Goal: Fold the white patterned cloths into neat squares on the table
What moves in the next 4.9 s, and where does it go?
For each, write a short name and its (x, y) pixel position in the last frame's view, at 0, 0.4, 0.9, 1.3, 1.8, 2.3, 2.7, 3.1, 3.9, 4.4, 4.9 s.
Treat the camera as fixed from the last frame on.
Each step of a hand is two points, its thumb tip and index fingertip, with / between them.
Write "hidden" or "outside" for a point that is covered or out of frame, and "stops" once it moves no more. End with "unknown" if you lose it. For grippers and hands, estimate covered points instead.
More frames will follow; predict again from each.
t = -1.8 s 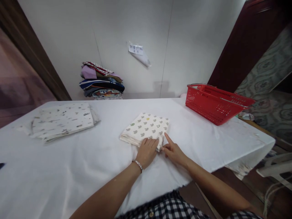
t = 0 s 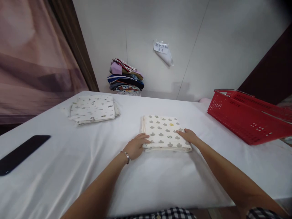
folded white cloth with gray tree print: (165, 133) (162, 132) (164, 132) (164, 132) (160, 135) stops
left hand: (139, 147)/(150, 143) (147, 141)/(148, 142) (148, 129)/(145, 132) (148, 132)/(146, 135) (148, 133)/(147, 136) (149, 134)/(147, 138) (149, 135)/(147, 138) (150, 132)/(146, 139) (149, 133)/(146, 137) (149, 133)/(146, 137) (148, 133)/(145, 133)
right hand: (178, 131)/(183, 132) (166, 141)/(163, 133) (150, 134)/(148, 128) (152, 131)/(149, 128) (149, 121)/(147, 122) (145, 122)/(146, 123) (146, 121)/(145, 120) (144, 122)/(145, 123) (146, 123)/(145, 119) (145, 125)/(145, 119) (145, 124)/(145, 119)

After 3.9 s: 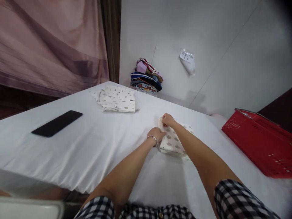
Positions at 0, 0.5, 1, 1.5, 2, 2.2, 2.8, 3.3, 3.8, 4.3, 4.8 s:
left hand: (166, 133)/(161, 137) (165, 134)/(161, 137) (165, 133)/(160, 132) (166, 132)/(161, 135) (165, 132)/(163, 134) (165, 133)/(163, 135) (158, 130)/(157, 130) (160, 131)/(158, 131) (165, 131)/(162, 135) (164, 136)/(162, 139) (163, 137)/(163, 135)
right hand: (163, 123)/(162, 120) (161, 125)/(161, 119) (161, 124)/(162, 119) (162, 125)/(161, 119) (162, 125)/(161, 117) (162, 125)/(162, 115) (163, 125)/(162, 113) (162, 125)/(162, 115) (160, 127)/(161, 114) (163, 122)/(163, 115) (162, 121)/(161, 118)

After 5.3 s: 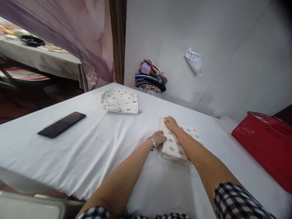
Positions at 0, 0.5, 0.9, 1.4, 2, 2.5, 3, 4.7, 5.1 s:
folded white cloth with gray tree print: (178, 142) (178, 141) (181, 138) (185, 141) (186, 143) (186, 141) (183, 141) (181, 142) (188, 141)
right hand: (165, 121)/(163, 120) (166, 122)/(164, 119) (161, 123)/(160, 120) (166, 134)/(164, 131) (164, 137)/(165, 131) (165, 136)/(164, 131) (188, 143)/(188, 136) unknown

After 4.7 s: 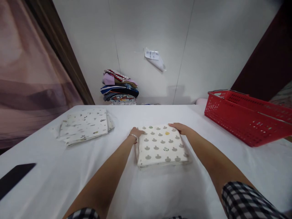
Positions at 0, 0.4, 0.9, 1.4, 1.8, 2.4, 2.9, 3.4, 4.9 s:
folded white cloth with gray tree print: (162, 144) (163, 143) (158, 134) (152, 143) (153, 144) (153, 147) (152, 147) (155, 145) (156, 143)
left hand: (144, 132)/(138, 129) (144, 134)/(144, 130) (137, 124)/(140, 118) (134, 156)/(140, 153) (129, 168)/(139, 156) (136, 166)/(133, 169) (136, 162)/(133, 169) (138, 147)/(134, 153) (134, 135)/(133, 140)

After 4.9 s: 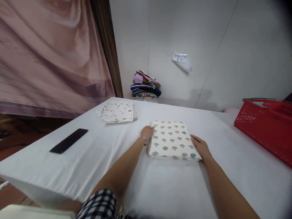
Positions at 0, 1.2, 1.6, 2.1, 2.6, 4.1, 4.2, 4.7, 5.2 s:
left hand: (154, 127)/(152, 131) (152, 120)/(151, 127) (157, 136)/(151, 141) (153, 136)/(151, 143) (155, 145)/(151, 148) (163, 144)/(160, 135) (163, 145)/(160, 136) (166, 128)/(161, 123) (165, 128)/(160, 123)
right hand: (192, 139)/(191, 136) (192, 139)/(190, 136) (192, 139)/(191, 136) (192, 140)/(191, 137) (192, 140)/(191, 137) (170, 128)/(171, 123) (170, 129)/(172, 124) (170, 129)/(171, 124) (173, 127)/(175, 122)

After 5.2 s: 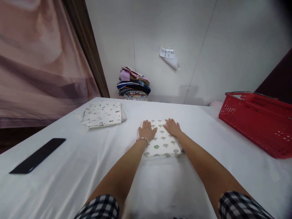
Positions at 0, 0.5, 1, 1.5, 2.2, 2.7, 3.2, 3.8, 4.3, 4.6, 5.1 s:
folded white cloth with gray tree print: (161, 137) (163, 137) (173, 136) stops
left hand: (156, 128)/(151, 122) (146, 129)/(141, 124) (154, 139)/(150, 132) (155, 140)/(155, 136) (157, 143)/(160, 138) (152, 128)/(153, 124) (153, 124)/(155, 125) (154, 128)/(158, 128) (154, 131)/(157, 132) stops
right hand: (164, 125)/(165, 120) (182, 132)/(183, 128) (186, 129)/(190, 123) (171, 136)/(169, 137) (164, 141)/(163, 143) (164, 142)/(163, 144) (165, 145)/(165, 144) (166, 146)/(165, 147) (166, 146)/(164, 146) (164, 147)/(165, 147) (167, 144)/(166, 147)

